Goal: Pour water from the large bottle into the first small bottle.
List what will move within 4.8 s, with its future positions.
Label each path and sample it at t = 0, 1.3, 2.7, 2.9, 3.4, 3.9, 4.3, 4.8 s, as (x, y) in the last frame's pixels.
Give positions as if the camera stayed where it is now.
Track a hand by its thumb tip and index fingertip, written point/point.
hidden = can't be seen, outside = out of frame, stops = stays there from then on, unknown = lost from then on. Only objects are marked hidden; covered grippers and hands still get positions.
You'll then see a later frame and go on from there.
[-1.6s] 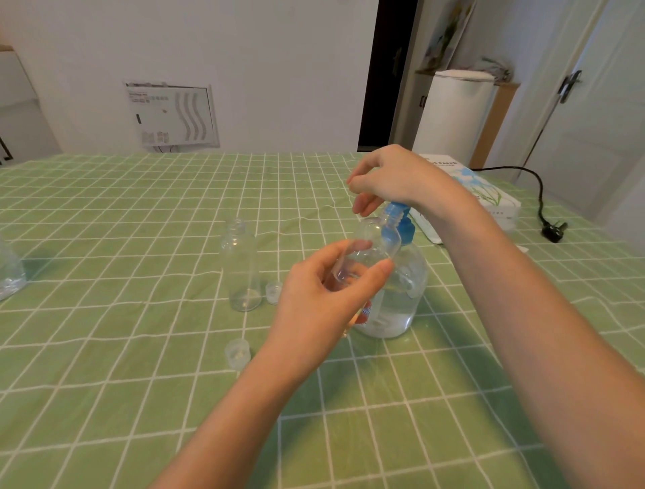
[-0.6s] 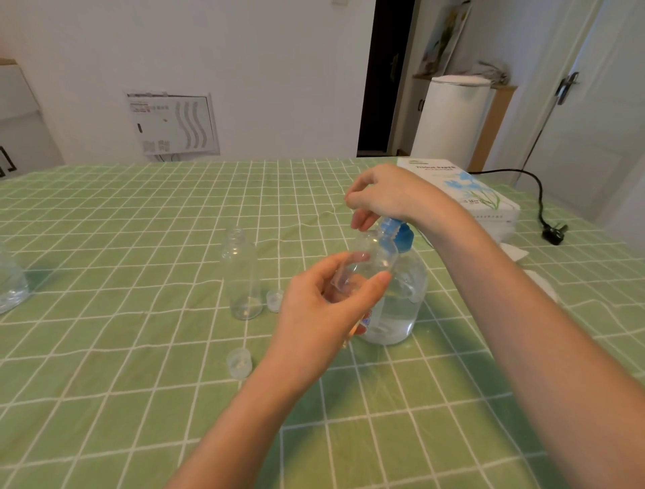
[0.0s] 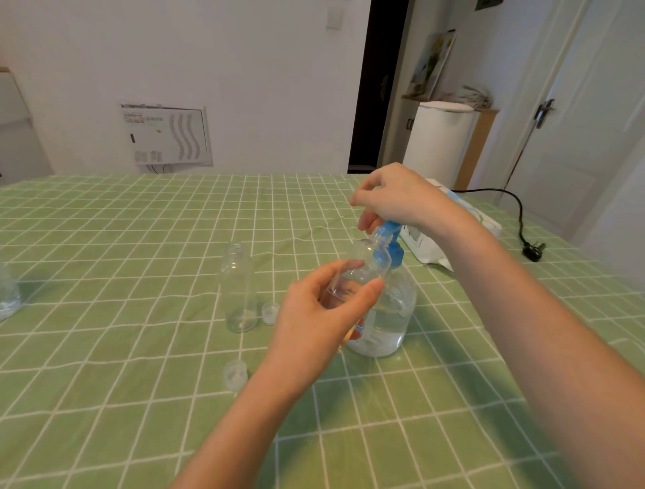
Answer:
right hand: (354, 196)/(351, 208) (344, 222)/(340, 222) (345, 213)/(341, 213) (344, 221)/(337, 218) (341, 218)/(336, 216) (343, 223)/(336, 222) (342, 210)/(339, 209) (344, 225)/(333, 224)

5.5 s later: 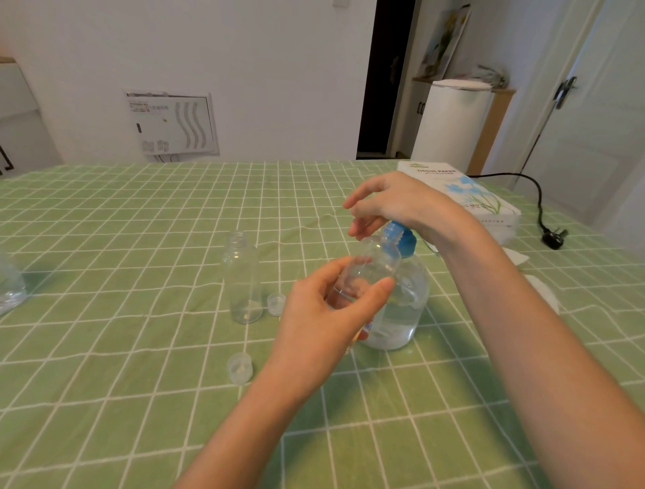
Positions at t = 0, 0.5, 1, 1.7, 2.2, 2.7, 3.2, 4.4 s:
right hand: (353, 212)/(342, 211) (360, 179)/(352, 181) (348, 188)/(350, 197) (354, 199)/(354, 205) (357, 210)/(358, 209) (354, 205)/(357, 204) (351, 202)/(355, 206) (350, 214)/(359, 210)

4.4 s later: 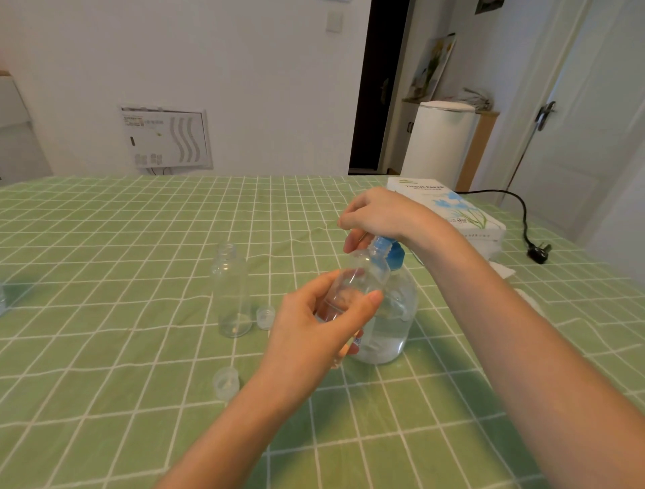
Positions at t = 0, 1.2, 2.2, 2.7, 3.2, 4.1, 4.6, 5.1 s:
right hand: (340, 227)/(349, 223) (343, 210)/(349, 214) (342, 218)/(340, 223) (342, 206)/(337, 211) (342, 222)/(334, 226) (338, 215)/(331, 220) (338, 215)/(336, 222) (336, 206)/(332, 210)

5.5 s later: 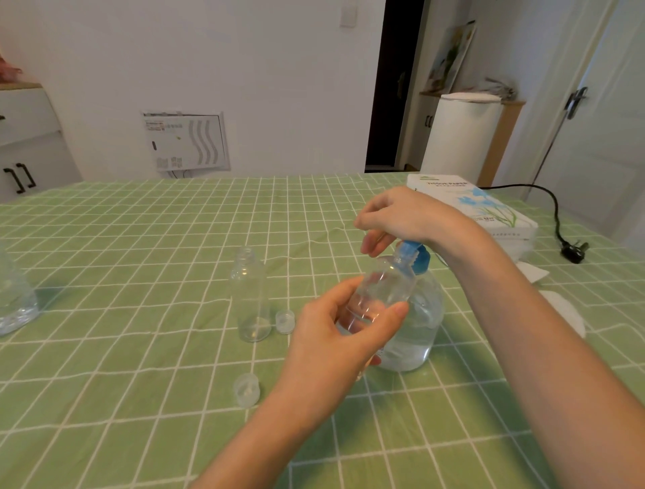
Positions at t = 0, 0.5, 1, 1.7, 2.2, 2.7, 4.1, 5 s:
right hand: (356, 223)/(355, 229) (357, 214)/(355, 221) (360, 217)/(355, 222) (360, 222)/(359, 227) (362, 212)/(358, 219) (362, 210)/(355, 211) (359, 219)/(356, 225) (362, 208)/(358, 215)

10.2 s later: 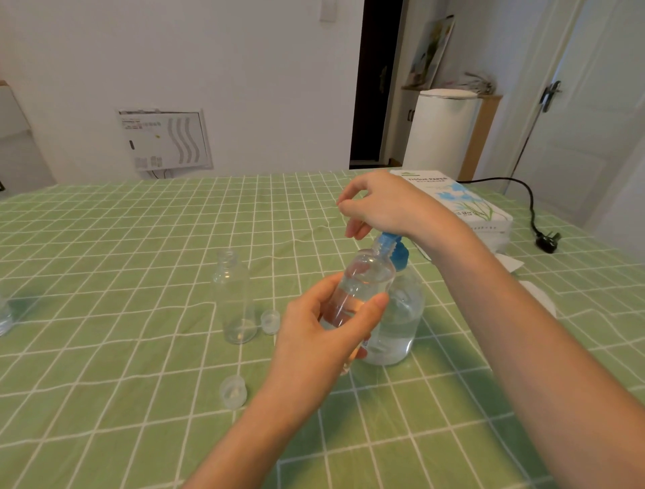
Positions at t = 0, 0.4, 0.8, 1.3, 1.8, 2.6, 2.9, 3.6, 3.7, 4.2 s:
right hand: (341, 207)/(333, 210) (341, 215)/(331, 218) (340, 208)/(333, 211) (340, 219)/(333, 222) (340, 215)/(333, 221) (339, 219)/(333, 223) (341, 210)/(334, 211) (341, 209)/(335, 209) (341, 212)/(333, 212) (342, 216)/(335, 216)

